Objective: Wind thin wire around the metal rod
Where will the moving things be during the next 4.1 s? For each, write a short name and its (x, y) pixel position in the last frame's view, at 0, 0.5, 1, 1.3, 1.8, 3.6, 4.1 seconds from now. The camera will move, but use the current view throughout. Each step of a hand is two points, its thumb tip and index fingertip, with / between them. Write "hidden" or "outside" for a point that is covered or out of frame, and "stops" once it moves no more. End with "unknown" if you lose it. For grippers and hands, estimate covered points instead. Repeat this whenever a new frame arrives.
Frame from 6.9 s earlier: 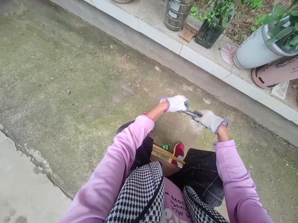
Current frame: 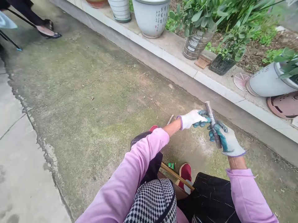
metal rod wound with thin wire: (213, 123) (210, 123) (207, 123) (211, 125) (211, 126) (203, 131) (213, 125)
left hand: (211, 121)/(211, 120) (215, 121)/(206, 120) (212, 121)/(205, 119) (215, 123)/(209, 122) (218, 123)/(208, 121) (201, 125)/(201, 126) (203, 122)/(203, 121)
right hand: (211, 124)/(210, 125) (205, 126)/(207, 127) (201, 125)/(204, 125) (208, 127)/(207, 130) (207, 125)/(207, 131) (205, 138)/(205, 138) (213, 133)/(210, 133)

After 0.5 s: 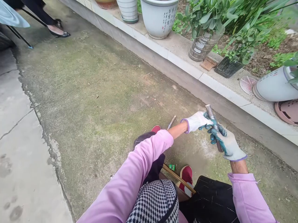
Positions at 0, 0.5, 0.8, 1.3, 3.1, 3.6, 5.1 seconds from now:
metal rod wound with thin wire: (214, 126) (211, 126) (216, 129) (215, 130) (207, 134) (218, 128) (217, 126)
left hand: (220, 125)/(211, 123) (217, 125)/(210, 122) (220, 127)/(213, 125) (224, 127)/(213, 125) (205, 128)/(205, 130) (207, 125)/(207, 125) (219, 122)/(215, 119)
right hand: (210, 129)/(212, 131) (205, 128)/(209, 129) (212, 130)/(211, 133) (212, 129)/(211, 135) (208, 142)/(209, 141) (218, 137)/(215, 137) (213, 130)/(211, 130)

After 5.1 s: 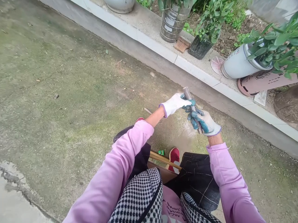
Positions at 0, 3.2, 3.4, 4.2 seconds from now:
metal rod wound with thin wire: (193, 108) (184, 123) (189, 115) (195, 103)
right hand: (189, 113)/(188, 113) (187, 130)/(187, 128) (189, 122)/(190, 121) (195, 111)/(195, 109)

